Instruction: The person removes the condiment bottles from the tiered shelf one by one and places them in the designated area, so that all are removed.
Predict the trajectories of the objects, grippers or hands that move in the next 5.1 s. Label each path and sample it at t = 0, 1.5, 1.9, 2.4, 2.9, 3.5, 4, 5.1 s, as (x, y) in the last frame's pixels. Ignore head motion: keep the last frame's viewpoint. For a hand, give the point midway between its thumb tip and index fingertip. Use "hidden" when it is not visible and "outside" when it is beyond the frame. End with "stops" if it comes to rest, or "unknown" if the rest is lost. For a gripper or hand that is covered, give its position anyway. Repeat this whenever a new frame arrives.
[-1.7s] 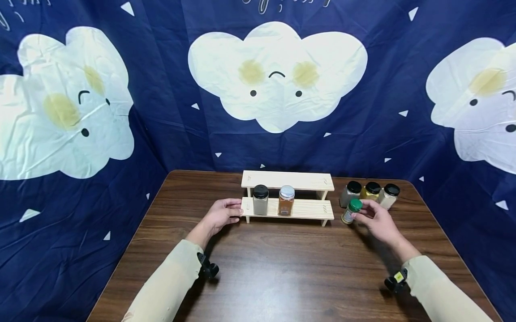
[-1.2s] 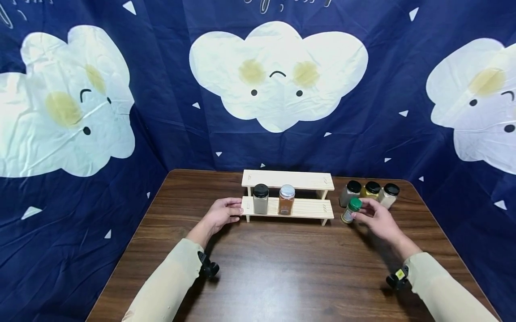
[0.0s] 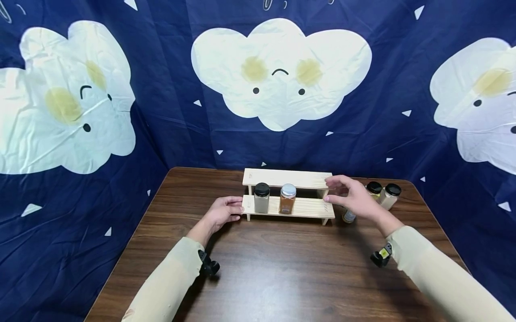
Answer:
orange spice jar with silver lid: (287, 199) (287, 198) (287, 198) (287, 198) (287, 198) (300, 191) (318, 187) (370, 187)
right hand: (319, 190) (286, 198) (285, 198) (284, 198) (285, 196) (297, 189) (317, 184) (371, 181)

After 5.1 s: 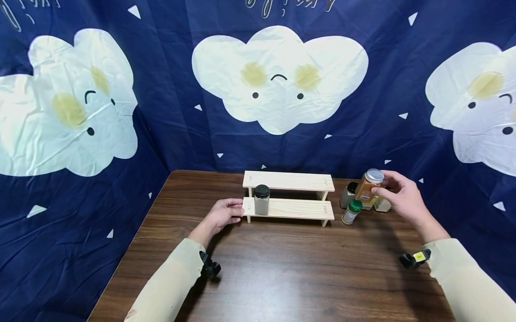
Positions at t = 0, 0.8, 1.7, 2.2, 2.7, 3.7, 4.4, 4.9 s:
orange spice jar with silver lid: (368, 188) (380, 199) (370, 210) stops
right hand: (369, 182) (379, 197) (370, 208) (370, 208) (369, 208) (362, 189) (315, 184) (287, 188)

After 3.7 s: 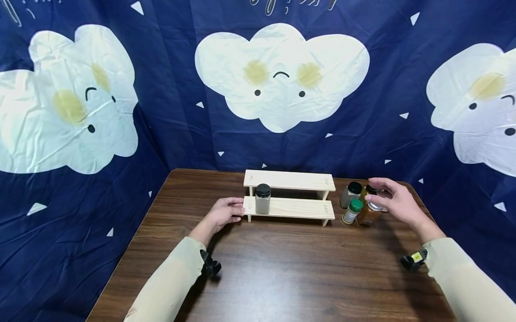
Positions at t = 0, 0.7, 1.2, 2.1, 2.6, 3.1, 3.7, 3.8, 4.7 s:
right hand: (363, 189) (316, 184) (288, 187) (262, 193) (259, 195) (256, 195) (257, 196) (257, 195) (264, 191)

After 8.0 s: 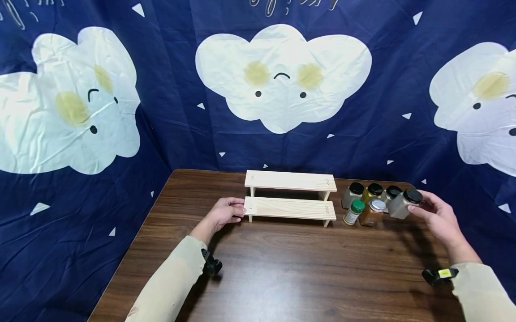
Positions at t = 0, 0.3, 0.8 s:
gray spice jar with black lid: (404, 204) (399, 209) (393, 214)
right hand: (405, 201) (398, 207) (392, 211)

